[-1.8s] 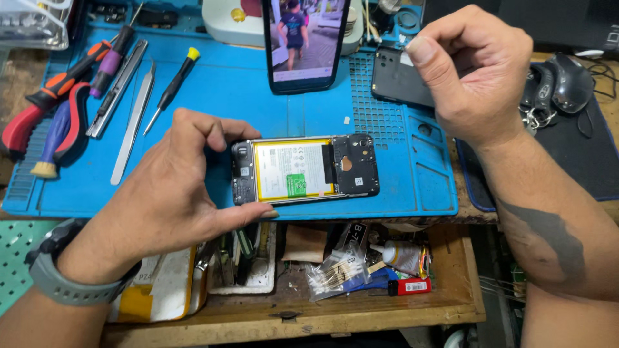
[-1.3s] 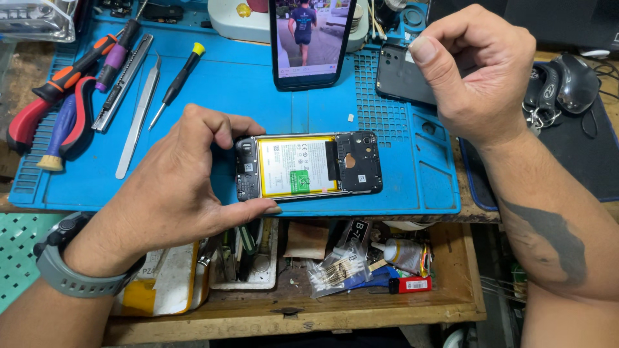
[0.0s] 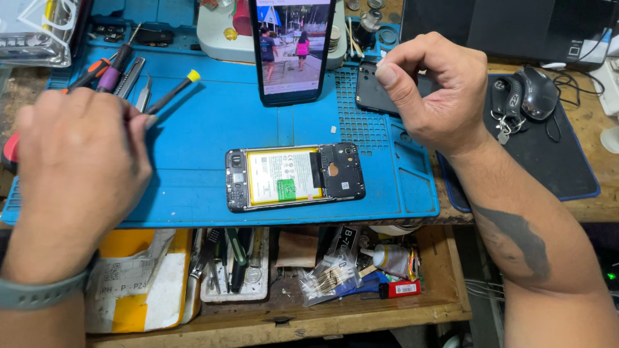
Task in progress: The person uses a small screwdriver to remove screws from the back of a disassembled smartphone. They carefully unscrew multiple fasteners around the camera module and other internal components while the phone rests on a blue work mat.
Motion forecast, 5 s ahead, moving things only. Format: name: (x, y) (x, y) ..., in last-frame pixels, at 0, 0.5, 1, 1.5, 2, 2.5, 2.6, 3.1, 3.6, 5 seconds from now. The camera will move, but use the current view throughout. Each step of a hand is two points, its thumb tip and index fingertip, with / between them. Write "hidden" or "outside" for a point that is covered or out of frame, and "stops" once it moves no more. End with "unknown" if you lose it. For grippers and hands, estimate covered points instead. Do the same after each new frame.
small black screwdriver with yellow cap: (163, 101) (349, 142) (488, 18) (371, 100) (346, 120) (343, 122) (341, 121) (341, 125) (343, 121) (340, 126)
opened smartphone with exposed battery: (295, 177) (295, 177) (299, 176) (298, 180) (298, 180) (297, 180) (296, 179) (298, 186) (300, 188) (304, 190)
left hand: (142, 120)/(121, 126) (299, 168)/(284, 142) (287, 216)/(273, 146) (288, 213)/(277, 142) (290, 214)/(275, 144) (292, 214)/(282, 149) (295, 208)/(287, 151) (323, 158)/(310, 148) (326, 160)/(318, 147) (326, 158)/(316, 150)
right hand: (386, 69)/(390, 72) (318, 184)/(302, 151) (454, 18)/outside (357, 111)/(386, 59) (334, 134)/(344, 84) (323, 145)/(331, 104) (323, 139)/(326, 107) (325, 143)/(326, 105) (350, 121)/(336, 87) (347, 131)/(340, 94)

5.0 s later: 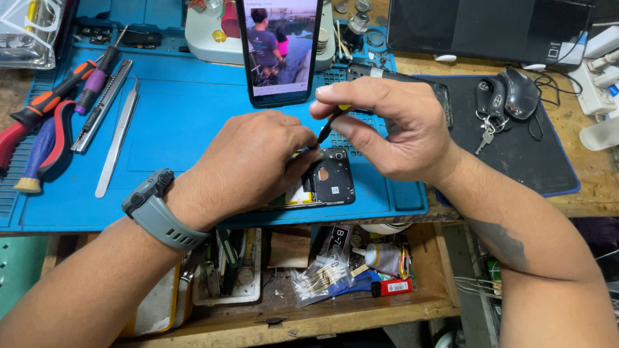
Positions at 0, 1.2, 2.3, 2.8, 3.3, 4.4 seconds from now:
small black screwdriver with yellow cap: (329, 126) (328, 123) (341, 119) (345, 114) (348, 117) (430, 54)
left hand: (316, 158)/(307, 151) (314, 159)/(305, 147) (301, 138)/(292, 136) (301, 139)/(292, 137) (307, 126)/(295, 127) (349, 102)/(346, 111)
right hand: (336, 131)/(328, 95) (325, 133)/(313, 93) (334, 120)/(332, 87) (330, 127)/(331, 94) (335, 134)/(331, 118) (452, 19)/(459, 21)

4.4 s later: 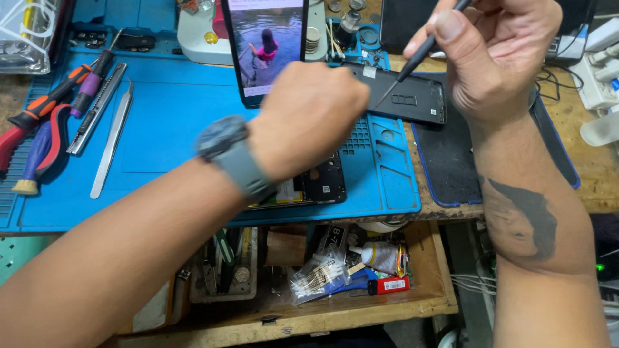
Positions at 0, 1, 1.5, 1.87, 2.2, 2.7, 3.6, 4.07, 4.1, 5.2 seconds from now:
small black screwdriver with yellow cap: (423, 51) (347, 97) (343, 103) (342, 102) (342, 103) (345, 107) (337, 113) (332, 124) (333, 123) (333, 118)
left hand: (344, 101)/(341, 110) (306, 144)/(300, 138) (307, 147)/(305, 143) (305, 146)/(301, 139) (305, 145)/(293, 140) (294, 148)/(300, 135) (282, 152)/(293, 142) (284, 153)/(294, 142) stops
right hand: (443, 15)/(451, 17) (361, 84)/(366, 55) (351, 99)/(354, 67) (347, 98)/(357, 71) (351, 97)/(361, 67) (349, 98)/(357, 61) (324, 119)/(327, 91) (322, 131)/(321, 113) (322, 130)/(322, 112) (326, 129)/(318, 99)

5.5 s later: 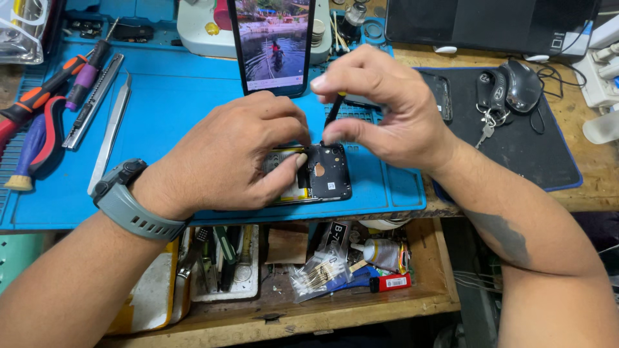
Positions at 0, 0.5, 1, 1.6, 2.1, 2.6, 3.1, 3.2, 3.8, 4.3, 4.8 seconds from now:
small black screwdriver with yellow cap: (334, 113) (336, 111) (337, 114) (335, 112) (338, 110) (342, 105) (337, 105) (336, 104) (352, 91) (366, 111) (365, 111)
left hand: (297, 164)/(304, 146) (301, 189)/(319, 148) (299, 197)/(322, 153) (304, 200)/(334, 140) (303, 199)/(335, 140) (306, 202)/(334, 141) (303, 202)/(332, 140) (303, 200)/(334, 139) (297, 199)/(327, 143) (289, 149)/(310, 127) (288, 151)/(306, 134)
right hand: (329, 122)/(322, 87) (341, 112)/(328, 76) (343, 106)/(331, 73) (340, 110)/(327, 75) (341, 114)/(331, 70) (334, 116)/(327, 80) (336, 118)/(325, 71) (339, 111)/(329, 64) (356, 94)/(365, 37) (366, 108)/(368, 70) (357, 126)/(364, 96)

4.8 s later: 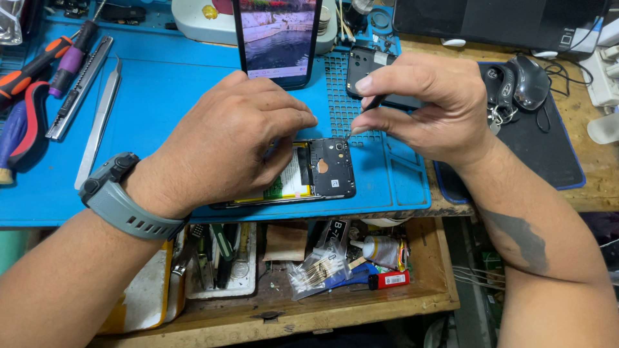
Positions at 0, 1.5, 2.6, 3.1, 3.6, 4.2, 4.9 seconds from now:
small black screwdriver with yellow cap: (370, 105) (366, 111) (361, 100) (410, 51) (414, 76) (359, 127) (355, 126)
opened smartphone with exposed battery: (290, 175) (290, 175) (284, 183) (281, 176) (281, 176) (281, 176) (310, 180)
left hand: (289, 145)/(308, 128) (310, 132)/(316, 121) (338, 146)/(333, 135) (337, 119)/(334, 115) (336, 104)/(327, 105) (305, 140)/(306, 133) (309, 196)/(330, 167)
right hand: (361, 121)/(370, 89) (368, 135)/(358, 94) (357, 112)/(349, 71) (421, 49)/(435, 16) (427, 61)/(455, 26) (350, 124)/(350, 98) (339, 144)/(345, 116)

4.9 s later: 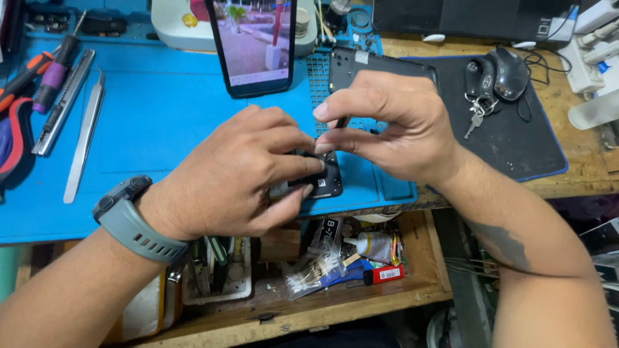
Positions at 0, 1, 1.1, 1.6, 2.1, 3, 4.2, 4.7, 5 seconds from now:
small black screwdriver with yellow cap: (339, 125) (349, 134) (353, 132) (354, 139) (349, 144) (355, 135) (356, 127) (369, 142) (360, 134)
opened smartphone with exposed battery: (300, 180) (303, 178) (315, 174) (307, 177) (302, 181) (296, 183) (297, 180) (309, 180) (310, 174)
left hand: (299, 196)/(318, 167) (302, 193)/(321, 164) (303, 177)/(314, 158) (301, 188)/(320, 167) (302, 202)/(326, 172) (300, 207)/(332, 169) (301, 200)/(329, 162) (318, 179)/(315, 165) (306, 162)/(306, 154)
right hand: (326, 143)/(329, 115) (344, 140)/(353, 102) (341, 147)/(353, 103) (344, 140)/(361, 93) (344, 149)/(362, 113) (355, 138)/(373, 92) (352, 139)/(382, 84) (363, 153)/(408, 103) (357, 133)/(382, 95)

